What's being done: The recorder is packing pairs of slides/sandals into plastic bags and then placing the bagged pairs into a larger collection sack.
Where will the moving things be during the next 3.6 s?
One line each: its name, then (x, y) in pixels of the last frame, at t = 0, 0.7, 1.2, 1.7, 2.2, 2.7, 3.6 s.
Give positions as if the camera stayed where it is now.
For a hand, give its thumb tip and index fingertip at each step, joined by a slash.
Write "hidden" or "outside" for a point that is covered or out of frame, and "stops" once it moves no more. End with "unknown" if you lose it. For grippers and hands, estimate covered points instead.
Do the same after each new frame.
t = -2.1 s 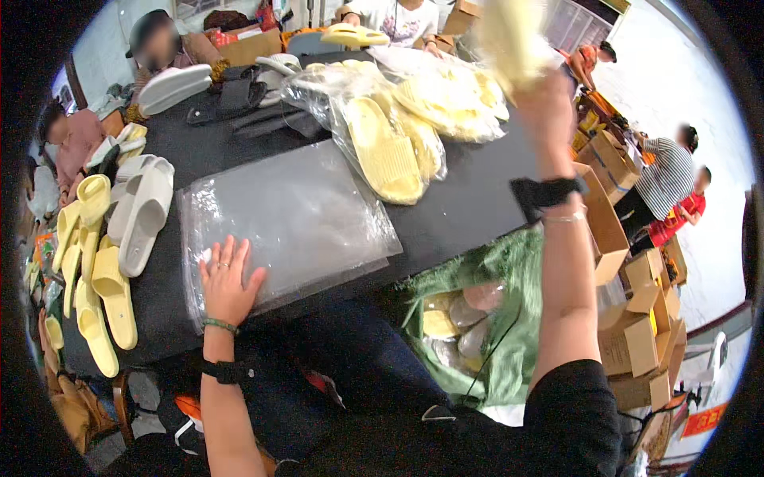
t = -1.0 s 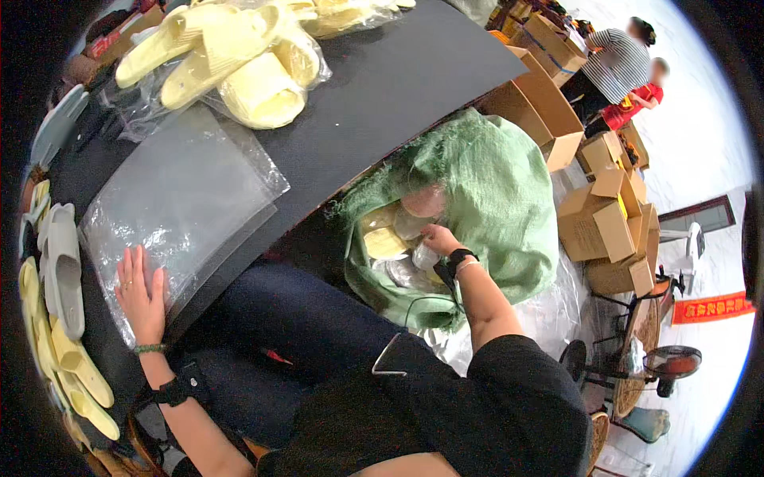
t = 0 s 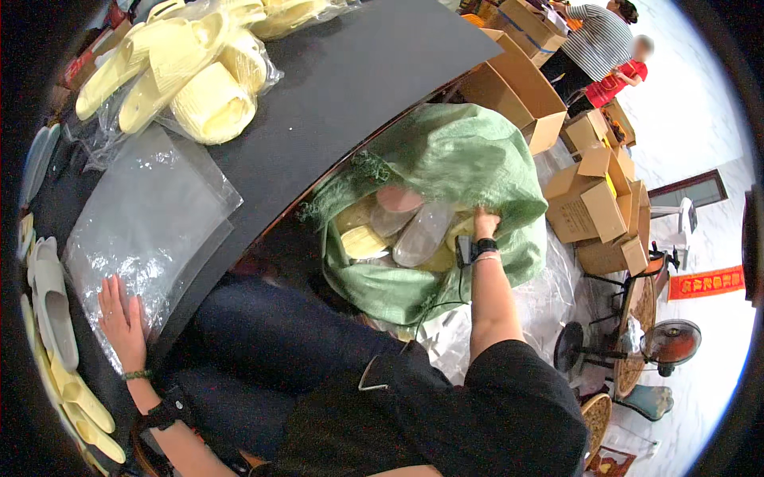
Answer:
green woven sack: (442, 209) (453, 205) (426, 221) stops
clear plastic bag: hidden hidden (444, 239) (445, 235) (419, 242) (478, 232) (543, 118)
pair of yellow slides: hidden hidden (444, 239) (448, 236) (423, 242) (477, 231) (537, 116)
right hand: (478, 209)/(487, 205) (478, 245)/(479, 239) (439, 241)/(443, 234) (425, 219)/(456, 233) (418, 235)/(428, 238) (505, 219)/(494, 216) (606, 110)/(596, 115)

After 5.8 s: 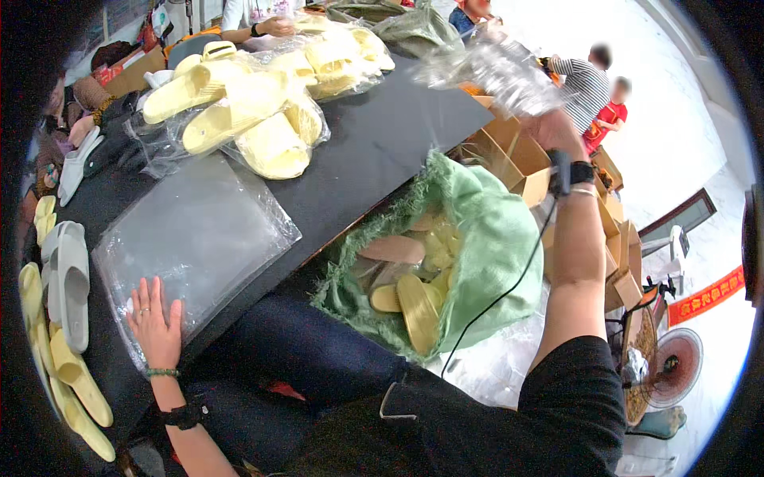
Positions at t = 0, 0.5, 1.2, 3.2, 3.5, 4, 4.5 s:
clear plastic bag: (495, 72) (512, 77) (178, 80) (173, 246) stops
pair of yellow slides: (412, 308) (412, 308) (412, 308) (412, 308) (393, 319) (446, 226) outside
right hand: (526, 121)/(528, 111) (570, 73)/(557, 68) (287, 90)/(270, 58) (389, 324)/(388, 300) (418, 301)/(419, 289) (530, 170)/(515, 159) outside

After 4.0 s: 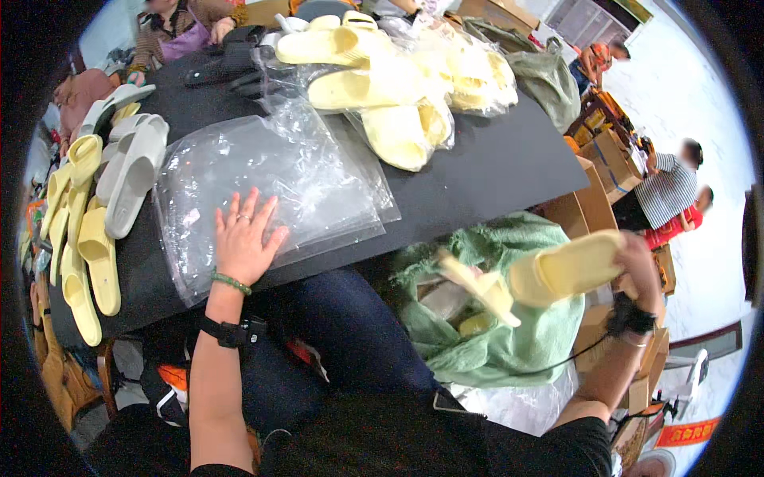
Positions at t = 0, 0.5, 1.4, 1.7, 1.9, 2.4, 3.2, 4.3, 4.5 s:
pair of yellow slides: (537, 277) outside hidden hidden hidden (317, 34) stops
bagged pink and grey slides: (444, 296) (444, 296) (444, 296) (444, 296) (444, 296) (459, 287) (486, 299) (605, 21) outside
right hand: (618, 255)/(608, 240) outside (454, 227)/(451, 227) (453, 303)/(454, 308) (449, 303)/(456, 320) (479, 280)/(463, 290) (510, 295)/(511, 294) (631, 49)/(649, 27) outside

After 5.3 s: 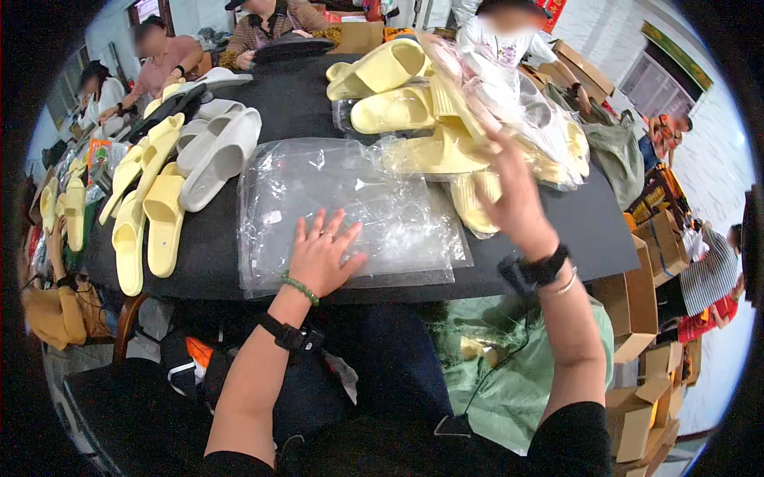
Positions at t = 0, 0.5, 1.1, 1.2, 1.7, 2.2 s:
clear plastic bag: (340, 209) (339, 199) (339, 214) (338, 212) (325, 201) (340, 208)
left hand: (357, 257)/(353, 225) (358, 260)/(357, 223) (345, 288)/(349, 250) (345, 283)/(352, 245) (372, 283)/(378, 242) (384, 261)/(387, 229)
right hand: (474, 182)/(474, 149) (410, 269)/(402, 229) (418, 292)/(405, 245) (420, 290)/(404, 246) (416, 280)/(405, 247) (434, 189)/(434, 190)

